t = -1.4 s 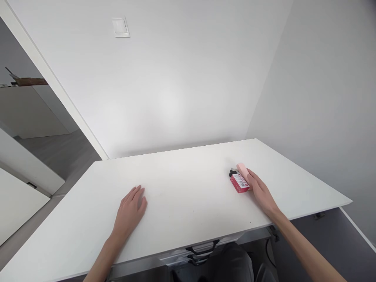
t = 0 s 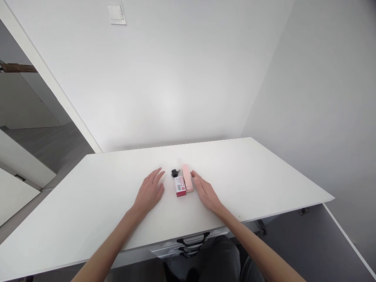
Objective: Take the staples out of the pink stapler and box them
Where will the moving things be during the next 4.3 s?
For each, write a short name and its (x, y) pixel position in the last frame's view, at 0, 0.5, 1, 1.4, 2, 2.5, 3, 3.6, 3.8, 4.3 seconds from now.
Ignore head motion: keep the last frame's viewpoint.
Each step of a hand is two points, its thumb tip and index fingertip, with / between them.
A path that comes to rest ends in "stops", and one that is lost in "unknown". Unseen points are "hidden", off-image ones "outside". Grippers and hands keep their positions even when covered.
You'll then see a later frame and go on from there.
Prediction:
black binder clip: (175, 172) (170, 175) (126, 179) (120, 180) stops
red and white staple box: (180, 185) (180, 185) (181, 186) (181, 186) (169, 185) (134, 187) (134, 188) (134, 188) (127, 195) (111, 208)
red and white staple box: hidden hidden hidden hidden (172, 193) (138, 193) (139, 193) (139, 193) (139, 193) (136, 188)
red and white staple box: hidden hidden hidden hidden (180, 190) (180, 190) (180, 190) (155, 188) stops
left hand: (161, 184)/(165, 172) (168, 179)/(174, 172) (126, 184)/(128, 175) (163, 194)/(163, 174) (175, 194)/(166, 170) (143, 192)/(127, 172) (173, 201)/(177, 184) (155, 196)/(159, 185) (149, 202)/(151, 185) (158, 205)/(163, 191)
right hand: (196, 178)/(191, 171) (196, 177)/(192, 171) (195, 181)/(192, 173) (193, 184)/(191, 175) (193, 185)/(191, 177) (194, 186)/(190, 179) stops

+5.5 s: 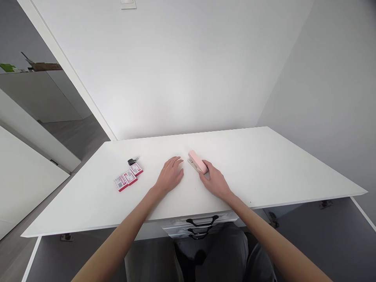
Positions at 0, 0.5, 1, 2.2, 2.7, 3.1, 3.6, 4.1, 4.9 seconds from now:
pink stapler: (197, 162) (198, 164) (200, 168) (201, 169) stops
left hand: (182, 169)/(184, 161) (191, 168)/(193, 164) (198, 172)/(195, 172) (201, 176)/(200, 176) (198, 174)/(202, 176) (197, 173)/(200, 177) (196, 171)/(200, 175) (197, 174)/(201, 178) (201, 177)/(200, 177)

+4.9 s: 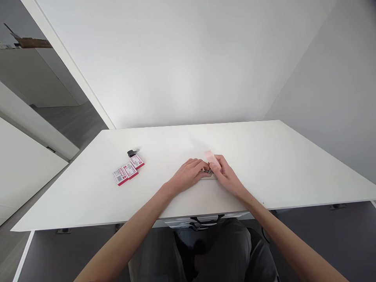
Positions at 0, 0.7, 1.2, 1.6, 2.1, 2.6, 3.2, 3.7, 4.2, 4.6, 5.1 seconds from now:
pink stapler: (211, 166) (210, 167) (209, 168) (208, 171) (208, 171) (206, 168) (203, 169) (174, 159) (151, 153) stops
strip of metal staples: hidden hidden hidden hidden hidden (180, 164) (164, 185) (158, 183) (152, 181) (156, 181) (205, 190)
left hand: (209, 174)/(207, 173) (205, 170)/(207, 175) (207, 172)/(209, 174) (208, 172)/(209, 178) (206, 168)/(206, 171) (179, 163)/(178, 166) (163, 183)/(162, 188) (155, 182)/(156, 186) (149, 180)/(151, 183) (154, 183)/(156, 183) (140, 171)/(129, 159)
right hand: (212, 163)/(209, 162) (211, 164)/(208, 162) (211, 164)/(206, 161) (212, 164)/(206, 162) (213, 164)/(207, 163) (210, 166)/(206, 163) (204, 171)/(204, 169) (176, 164)/(175, 157) (158, 160)/(159, 154) (159, 182)/(160, 183) (209, 191)/(208, 191)

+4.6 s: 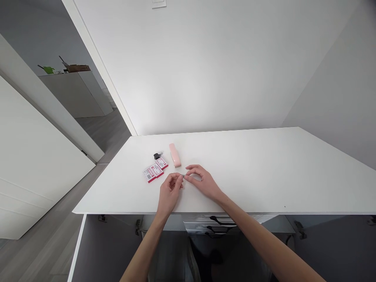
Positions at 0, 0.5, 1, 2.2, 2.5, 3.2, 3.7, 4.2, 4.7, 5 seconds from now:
red and white staple box: (162, 163) (161, 164) (163, 163) (229, 174) (229, 173) (224, 171) (227, 175) (224, 172) (224, 174) (225, 175)
strip of metal staples: (183, 176) (227, 185) (232, 187) hidden hidden hidden hidden (234, 179) (234, 181) hidden
left hand: (182, 177)/(182, 178) (167, 169)/(158, 158) (170, 168)/(160, 158) (236, 178)/(232, 167) (229, 168)/(228, 164) (221, 162)/(221, 166) (226, 167)/(226, 167) (220, 163)/(222, 167) (223, 164)/(223, 167) (224, 165)/(223, 168)
right hand: (185, 177)/(186, 178) (231, 186)/(229, 187) (237, 188)/(233, 187) (244, 180)/(236, 182) (244, 178)/(237, 180) (244, 175)/(237, 176) (241, 177)/(235, 178) (240, 179)/(236, 182) stops

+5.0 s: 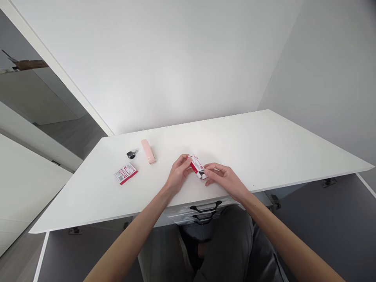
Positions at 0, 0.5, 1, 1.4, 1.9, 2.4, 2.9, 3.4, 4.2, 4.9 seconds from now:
red and white staple box: (197, 168) (197, 167) (197, 167) (197, 166) (199, 165) (201, 166) (203, 165) (167, 160) (103, 192) (114, 191)
left hand: (192, 158)/(193, 161) (192, 158)/(192, 161) (192, 157)/(192, 160) (190, 156)/(191, 159) (193, 159)/(193, 156) (195, 159)/(200, 152) (198, 162)/(203, 155) (161, 164)/(163, 161) (116, 193)/(98, 190) (151, 194)/(148, 194)
right hand: (206, 170)/(203, 173) (206, 171)/(203, 172) (207, 171)/(204, 173) (207, 171)/(204, 170) (207, 168)/(206, 167) (208, 169)/(207, 167) (210, 166)/(211, 166) (211, 165)/(211, 167) (209, 170)/(210, 173) (209, 169)/(209, 175)

